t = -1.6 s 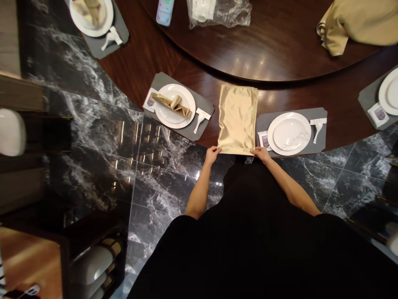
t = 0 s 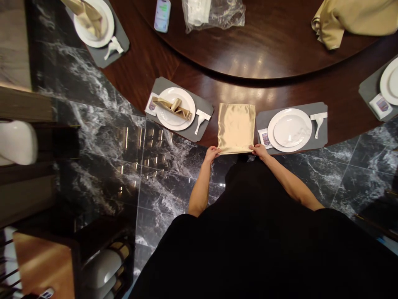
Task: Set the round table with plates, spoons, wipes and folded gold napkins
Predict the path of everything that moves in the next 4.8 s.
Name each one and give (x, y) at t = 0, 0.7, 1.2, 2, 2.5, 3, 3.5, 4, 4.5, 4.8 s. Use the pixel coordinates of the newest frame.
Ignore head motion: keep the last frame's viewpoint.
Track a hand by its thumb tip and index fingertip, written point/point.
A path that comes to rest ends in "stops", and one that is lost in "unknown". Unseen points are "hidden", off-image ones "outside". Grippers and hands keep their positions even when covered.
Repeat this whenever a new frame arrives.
gold satin napkin: (236, 128) (239, 142) (234, 117) (232, 135) (234, 144) (236, 151) (233, 168) (229, 129) (233, 140) (233, 140)
left hand: (223, 149)/(217, 150) (210, 148)/(205, 149) (202, 122)/(200, 122) (221, 146)/(216, 151) (224, 155)/(217, 158) (216, 161)/(213, 162) (194, 182)/(195, 175) (211, 139)/(209, 140) (224, 148)/(222, 146) (230, 151)/(233, 147)
right hand: (245, 145)/(254, 147) (263, 150)/(269, 145) (256, 116)/(259, 114) (246, 142)/(250, 144) (244, 151)/(249, 149) (255, 151)/(259, 146) (267, 176)/(273, 168) (245, 128)/(251, 127) (246, 140)/(246, 133) (244, 144)/(243, 141)

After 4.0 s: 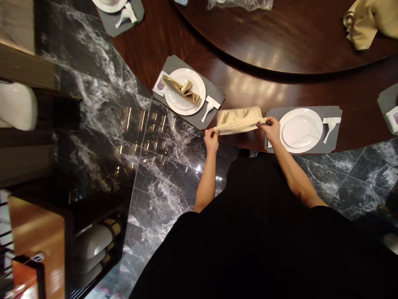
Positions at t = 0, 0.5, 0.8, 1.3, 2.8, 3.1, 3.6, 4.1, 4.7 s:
gold satin napkin: (239, 120) (240, 132) (240, 133) (241, 132) (240, 134) (248, 131) (247, 134) (246, 136) (244, 138)
left hand: (219, 128)/(217, 129) (230, 140)/(228, 137) (236, 143)/(239, 140) (232, 140)/(235, 137) (238, 144)/(240, 142) (247, 141)/(243, 135) (248, 138)/(242, 130) unknown
right hand: (256, 122)/(262, 121) (253, 135)/(254, 128) (251, 139)/(249, 136) (252, 139)/(249, 136) (243, 131)/(243, 128) (242, 114)/(245, 113) (246, 141)/(244, 139) (247, 149)/(243, 141) (251, 140)/(247, 137)

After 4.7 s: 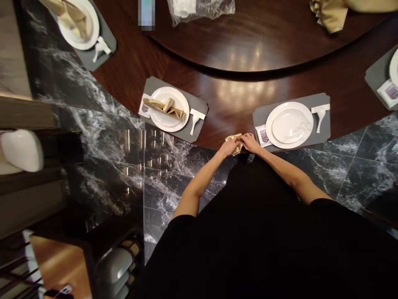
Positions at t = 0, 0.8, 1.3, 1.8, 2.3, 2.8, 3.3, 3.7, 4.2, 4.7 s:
gold satin napkin: (235, 143) (231, 144) (235, 147) (264, 163) (329, 177) (320, 138) (297, 122) (301, 121) (300, 121) (296, 123)
left hand: (235, 148)/(240, 145) (241, 150)/(243, 148) (237, 150)/(234, 144) (264, 163)/(267, 166) (329, 172)/(323, 171) (316, 142)/(314, 136) (302, 123)/(294, 120) (302, 129)/(289, 126) (303, 130)/(292, 127) (294, 129)/(286, 128)
right hand: (243, 143)/(238, 142) (233, 141)/(231, 141) (237, 142)/(235, 142) (280, 173)/(267, 150) (337, 183)/(330, 171) (344, 149)/(337, 146) (361, 135)/(357, 136) (376, 119)/(370, 119) (320, 121)/(316, 119) (314, 118)/(308, 114)

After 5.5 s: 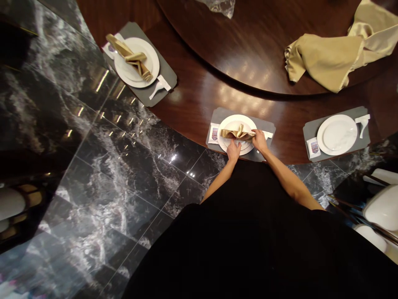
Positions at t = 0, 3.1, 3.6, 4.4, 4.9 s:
gold satin napkin: (376, 31) outside outside outside outside
left hand: (238, 143)/(234, 141) outside outside outside outside
right hand: (253, 137)/(250, 131) outside unknown

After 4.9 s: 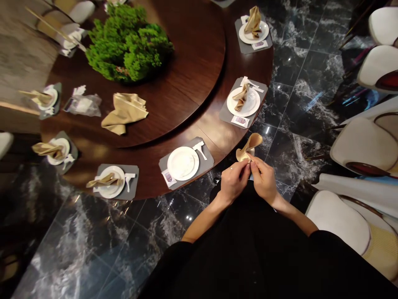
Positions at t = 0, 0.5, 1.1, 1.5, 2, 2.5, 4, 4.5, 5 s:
gold satin napkin: (249, 149) (236, 149) (178, 114) outside (115, 55) (111, 39) (174, 99) (172, 96) (172, 97)
left hand: (248, 167)/(252, 163) (234, 167)/(240, 163) (151, 120)/(148, 124) unknown
right hand: (251, 162)/(241, 155) (238, 162)/(231, 160) (184, 73)/(193, 80) outside (121, 11)/(135, 23) unknown

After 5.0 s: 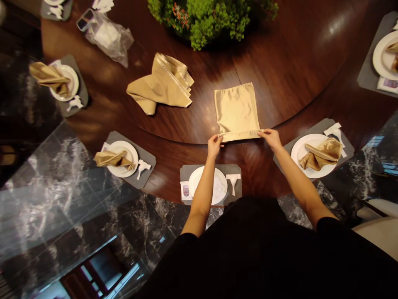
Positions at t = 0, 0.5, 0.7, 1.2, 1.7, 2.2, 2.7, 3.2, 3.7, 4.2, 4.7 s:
gold satin napkin: (237, 112) (238, 116) (238, 118) (239, 114) (240, 120) (239, 128) (237, 131) (241, 145) (243, 182) (238, 108) (239, 125)
left hand: (224, 135)/(221, 138) (225, 139)/(221, 143) (226, 142)/(220, 144) (221, 127)/(217, 129) (228, 134)/(224, 135) (226, 142)/(223, 143) (224, 146)/(219, 147) (219, 151)/(215, 153) (190, 196)/(189, 192) (212, 123)/(209, 124) (230, 135)/(230, 131)
right hand: (256, 132)/(261, 133) (252, 134)/(259, 137) (253, 137)/(260, 137) (258, 122)/(263, 121) (257, 129)/(262, 132) (253, 136)/(259, 138) (250, 139)/(258, 139) (261, 145)/(264, 141) (296, 198)/(294, 192) (256, 113)/(266, 103) (251, 129)/(251, 123)

